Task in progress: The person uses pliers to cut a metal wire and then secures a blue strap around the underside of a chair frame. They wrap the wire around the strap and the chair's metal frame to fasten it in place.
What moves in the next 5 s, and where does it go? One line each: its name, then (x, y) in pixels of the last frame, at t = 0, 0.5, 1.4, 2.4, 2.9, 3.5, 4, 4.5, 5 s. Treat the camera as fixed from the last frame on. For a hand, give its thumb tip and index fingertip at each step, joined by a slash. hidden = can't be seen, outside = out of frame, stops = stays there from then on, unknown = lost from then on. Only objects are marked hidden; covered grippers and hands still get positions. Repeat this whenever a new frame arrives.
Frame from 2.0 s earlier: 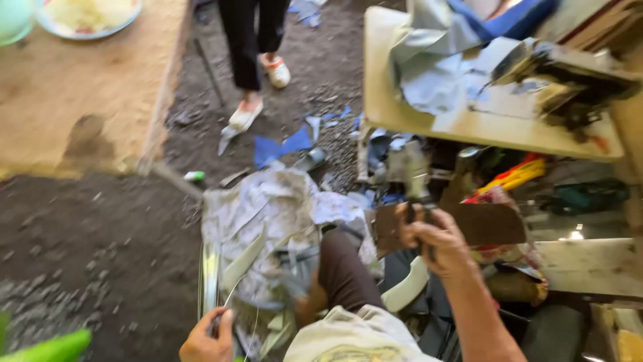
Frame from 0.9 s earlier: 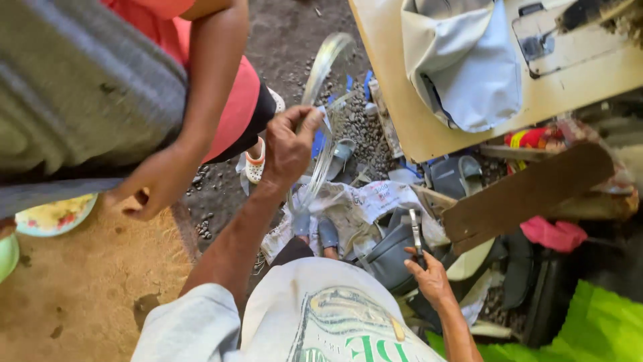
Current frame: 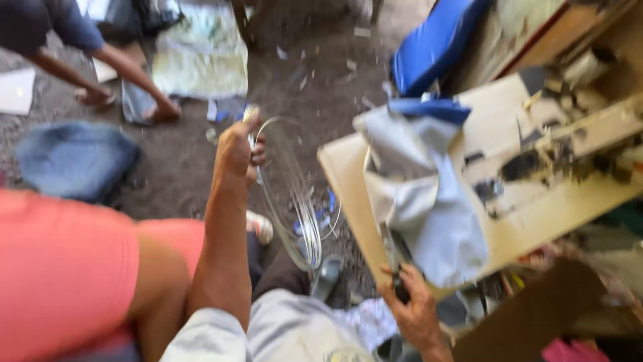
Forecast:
coil of silver wire: (289, 193) (250, 66) outside outside outside outside outside outside outside
black-handled pliers: (395, 266) (313, 119) outside outside outside outside outside outside hidden
left hand: (255, 112)/(260, 123) (261, 49)/(255, 51) outside outside outside outside outside outside outside
right hand: (383, 286)/(383, 269) (306, 133)/(308, 126) outside outside outside outside outside outside outside

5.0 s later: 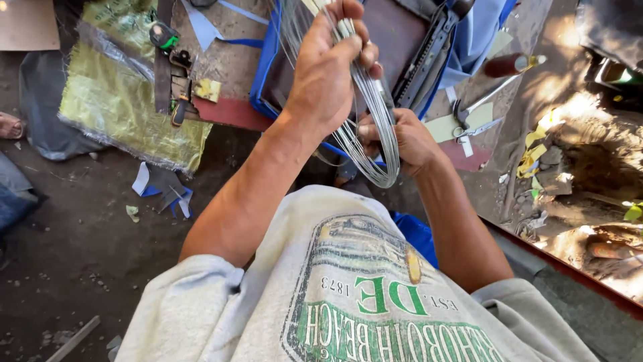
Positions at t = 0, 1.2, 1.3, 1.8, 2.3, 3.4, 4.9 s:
coil of silver wire: (352, 96) (363, 67) (367, 63) (377, 53) (251, 76) (230, 204) (353, 181)
black-handled pliers: hidden (503, 101) (510, 130) (597, 124) (472, 130) (328, 200) (425, 213)
left hand: (363, 40)/(358, 13) outside outside outside (218, 67)/(235, 75) (225, 221)/(235, 220) (339, 242)/(341, 231)
right hand: (358, 131)/(362, 132) (455, 122)/(451, 115) (430, 130)/(452, 131) (492, 127)/(503, 132) (440, 155)/(450, 149) (319, 225)/(329, 222) (407, 217)/(408, 218)

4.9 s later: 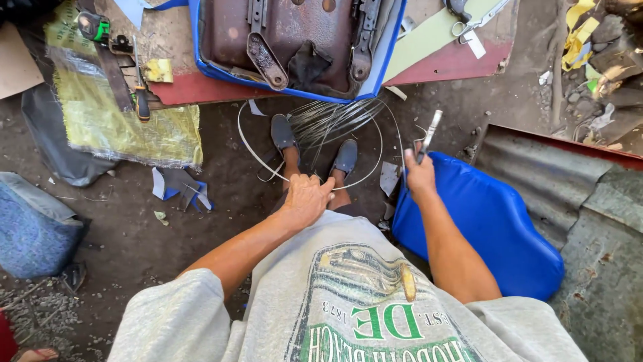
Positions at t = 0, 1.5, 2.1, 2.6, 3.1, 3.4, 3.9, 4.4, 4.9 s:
coil of silver wire: (332, 123) (371, 137) (384, 148) (374, 158) (376, 153) (376, 146) (373, 145) (354, 128) (311, 78)
black-handled pliers: (428, 138) (333, 223) (383, 193) (364, 198) (358, 197) (367, 182) (373, 180) (416, 70) (401, 46)
left hand: (330, 194)/(329, 182) (242, 102)/(262, 106) (327, 152)/(341, 152) (337, 168)/(342, 167) (334, 151)/(340, 140) (335, 158)/(342, 148) (346, 154)/(347, 147) (264, 119)/(269, 109) (230, 59)/(234, 55)
right hand: (407, 148)/(410, 149) (342, 238)/(348, 238) (373, 223)/(375, 199) (358, 231)/(356, 217) (372, 226)/(351, 236) (384, 226)/(363, 181) (389, 221)/(373, 214) (409, 96)/(415, 83) (268, 132)/(263, 111)

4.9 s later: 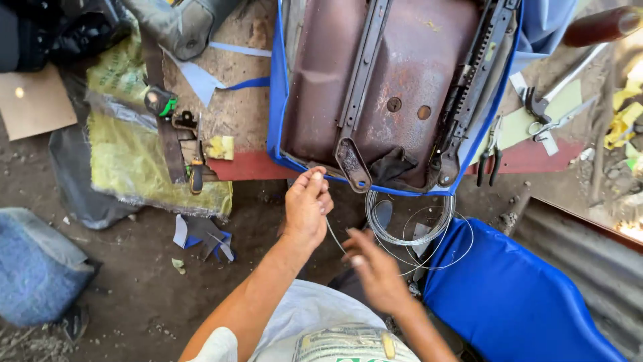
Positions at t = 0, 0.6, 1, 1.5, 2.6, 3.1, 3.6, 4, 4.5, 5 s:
coil of silver wire: (410, 206) (385, 206) (379, 202) (377, 198) (389, 201) (390, 198) (390, 194) (385, 192) (390, 195) (390, 190)
blue seat cover on metal seat base: (390, 90) (396, 120) (391, 122) (391, 118) (389, 122) (392, 122) (385, 123) (384, 128) (381, 131) (380, 134)
left hand: (319, 174)/(323, 169) (276, 146)/(275, 143) (270, 147)/(269, 145) (275, 149)/(275, 146) (272, 144)/(272, 147) (279, 147)/(278, 150) (271, 147)/(276, 161) (277, 156)/(280, 163) (272, 145)/(272, 166) (271, 144)/(267, 158)
right hand: (356, 258)/(350, 231) (304, 221)/(297, 209) (293, 213)/(284, 202) (304, 211)/(293, 200) (311, 208)/(301, 197) (305, 203)/(297, 191) (284, 178)/(281, 166) (288, 178)/(283, 166) (282, 176)/(277, 165) (285, 173)/(280, 161)

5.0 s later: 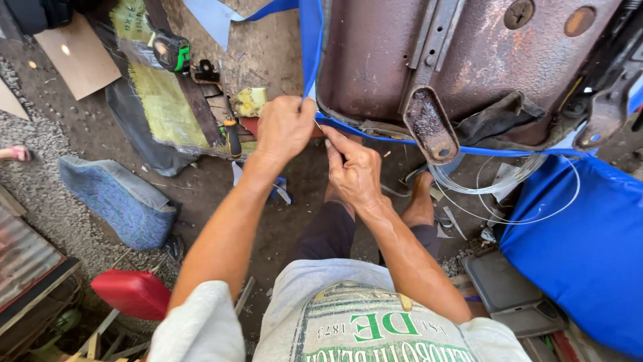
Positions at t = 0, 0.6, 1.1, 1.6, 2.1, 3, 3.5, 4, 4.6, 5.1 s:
coil of silver wire: (487, 166) (492, 164) (484, 162) (486, 158) (539, 169) (620, 203) (607, 189) stops
blue seat cover on metal seat base: (472, 62) (465, 66) (470, 65) (470, 66) (437, 46) outside (504, 2) outside outside outside
left hand: (310, 99)/(307, 118) (298, 105)/(285, 76) (320, 106)/(317, 95) (319, 107)/(320, 98) (306, 99)/(299, 97) (586, 133)/(573, 135) (575, 146)/(568, 149) (573, 144)/(569, 152) (595, 142)/(567, 147) (581, 136)/(555, 142)
right hand: (330, 142)/(322, 127) (319, 149)/(312, 133) (334, 135)/(329, 120) (326, 134)/(319, 119) (351, 153)/(350, 139) (557, 200)/(556, 184) (548, 183)/(544, 169) (537, 178)/(544, 167) (548, 180)/(546, 171) (550, 177)/(549, 171)

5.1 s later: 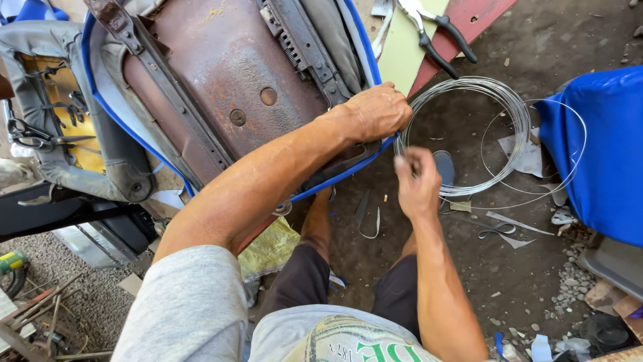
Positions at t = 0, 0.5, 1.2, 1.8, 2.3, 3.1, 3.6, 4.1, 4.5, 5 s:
coil of silver wire: (463, 136) (461, 139) (467, 138) (460, 135) (458, 135) (462, 132) (458, 129) (460, 129) (456, 131) (447, 132)
blue seat cover on metal seat base: (233, 96) (233, 97) (237, 96) (234, 93) (237, 92) (242, 87) (241, 84) (244, 85) (243, 83) (249, 86)
left hand: (403, 111)/(393, 128) (406, 119)/(397, 127) (409, 123)/(400, 130) (409, 124)/(400, 132) (405, 102)/(397, 111) (409, 95)/(397, 106) (407, 101)/(395, 103) (410, 98)/(397, 115) (414, 99)/(402, 114) (415, 107)/(407, 102)
right hand: (398, 157)/(406, 151) (418, 211)/(405, 208) (396, 163)/(399, 144) (379, 215)/(382, 204) (384, 194)/(384, 182) (398, 146)/(401, 136) (396, 179)/(403, 165) (403, 136)/(409, 131) (404, 173)/(405, 163) (388, 199)/(390, 194)

